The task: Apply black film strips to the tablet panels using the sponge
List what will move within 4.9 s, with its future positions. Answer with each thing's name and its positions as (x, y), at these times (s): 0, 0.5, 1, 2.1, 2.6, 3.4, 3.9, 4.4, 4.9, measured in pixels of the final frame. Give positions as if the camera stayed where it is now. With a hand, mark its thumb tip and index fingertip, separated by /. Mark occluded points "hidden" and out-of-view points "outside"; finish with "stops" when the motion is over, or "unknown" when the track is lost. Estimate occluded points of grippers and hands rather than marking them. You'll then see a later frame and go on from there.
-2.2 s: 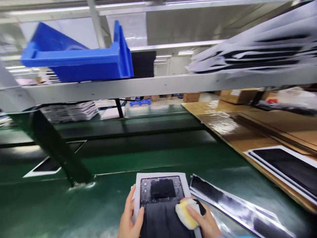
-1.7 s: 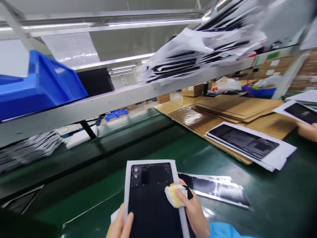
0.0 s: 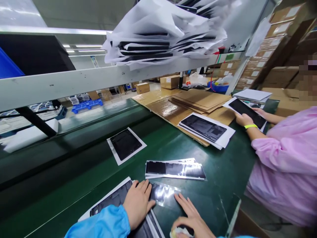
yellow and white sponge: (181, 233) (169, 225) (188, 209) hidden hidden (136, 184) (130, 189) (129, 192) (128, 193)
small black film piece: (150, 192) (161, 200) hidden hidden hidden (113, 200) (114, 203) stops
clear film backing strip: (169, 195) (179, 193) (174, 192) hidden hidden hidden hidden hidden hidden
left hand: (153, 199)/(152, 185) (164, 207)/(165, 186) (151, 190)/(158, 176) (114, 229)/(119, 214) (102, 228)/(112, 220) (98, 205)/(102, 202) (104, 201)/(109, 200) stops
right hand: (178, 233)/(173, 231) (167, 230)/(157, 227) (182, 207)/(179, 207) unknown

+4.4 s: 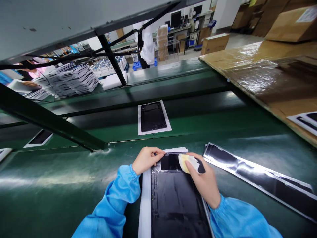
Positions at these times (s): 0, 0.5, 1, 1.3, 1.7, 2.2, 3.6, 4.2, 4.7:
yellow and white sponge: (188, 163) (187, 164) (187, 164) (187, 164) (186, 163) (185, 164) (182, 162) (183, 160) (186, 163)
left hand: (162, 154)/(165, 156) (162, 154)/(165, 155) (162, 155)/(165, 156) (162, 154)/(165, 156) (162, 155)/(165, 155) (162, 157)/(165, 155) (159, 176)/(163, 169) stops
right hand: (188, 161)/(187, 156) (187, 161)/(185, 157) (187, 161)/(186, 157) (187, 161)/(185, 156) (185, 161)/(183, 157) (185, 162)/(184, 157) (180, 161)/(177, 154) (184, 158)/(182, 154) (186, 164)/(183, 157)

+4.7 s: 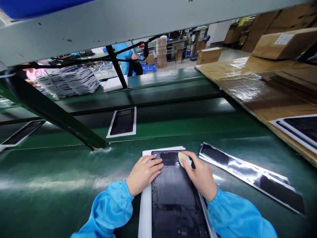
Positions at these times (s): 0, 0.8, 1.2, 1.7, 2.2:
yellow and white sponge: (184, 159) (201, 162) (202, 163) (201, 165) (202, 167)
black tablet panel on white sheet: (174, 194) (172, 186) (169, 185) (170, 179) (172, 174)
left hand: (160, 171)/(163, 166) (174, 152)/(173, 151) (170, 152)/(169, 154) (168, 152)/(169, 148) (170, 150)/(168, 154)
right hand: (184, 160)/(182, 155) (203, 159)/(200, 157) (203, 159)/(198, 156) (204, 160)/(197, 158) (205, 162)/(197, 159)

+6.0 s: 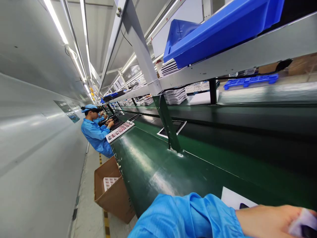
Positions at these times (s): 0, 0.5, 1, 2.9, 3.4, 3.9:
black tablet panel on white sheet: hidden hidden outside (294, 163) stops

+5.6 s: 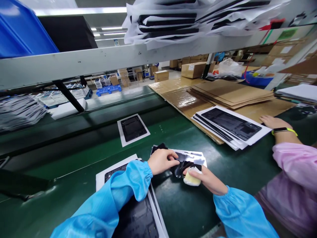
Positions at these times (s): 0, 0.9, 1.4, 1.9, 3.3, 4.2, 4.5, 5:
yellow and white sponge: (193, 177) (165, 168) (151, 163) (135, 166) stops
small black film piece: (177, 161) (126, 173) (128, 174) stops
long backing strip with black film: (181, 167) (172, 161) stops
left hand: (177, 162)/(178, 159) (115, 169)/(115, 171) (116, 169)/(118, 172) (116, 170)/(118, 172) (116, 169)/(118, 172) (118, 174)/(120, 171) stops

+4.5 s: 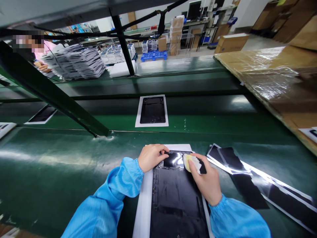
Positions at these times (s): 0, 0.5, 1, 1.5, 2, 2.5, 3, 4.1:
yellow and white sponge: (192, 163) (192, 163) (191, 163) (183, 159) (182, 161) (192, 163) (209, 164) (210, 165)
left hand: (166, 156)/(168, 153) (166, 156)/(167, 153) (164, 158)/(165, 153) (162, 161)/(170, 158) (156, 163)/(169, 166) (156, 163)/(170, 166) (174, 167)/(183, 167) (173, 148)/(173, 150)
right hand: (192, 160)/(191, 157) (191, 161)/(191, 157) (192, 160)/(191, 156) (183, 157)/(181, 153) (187, 159)/(183, 155) (192, 161)/(188, 157) (212, 161)/(210, 156) (214, 162)/(208, 158)

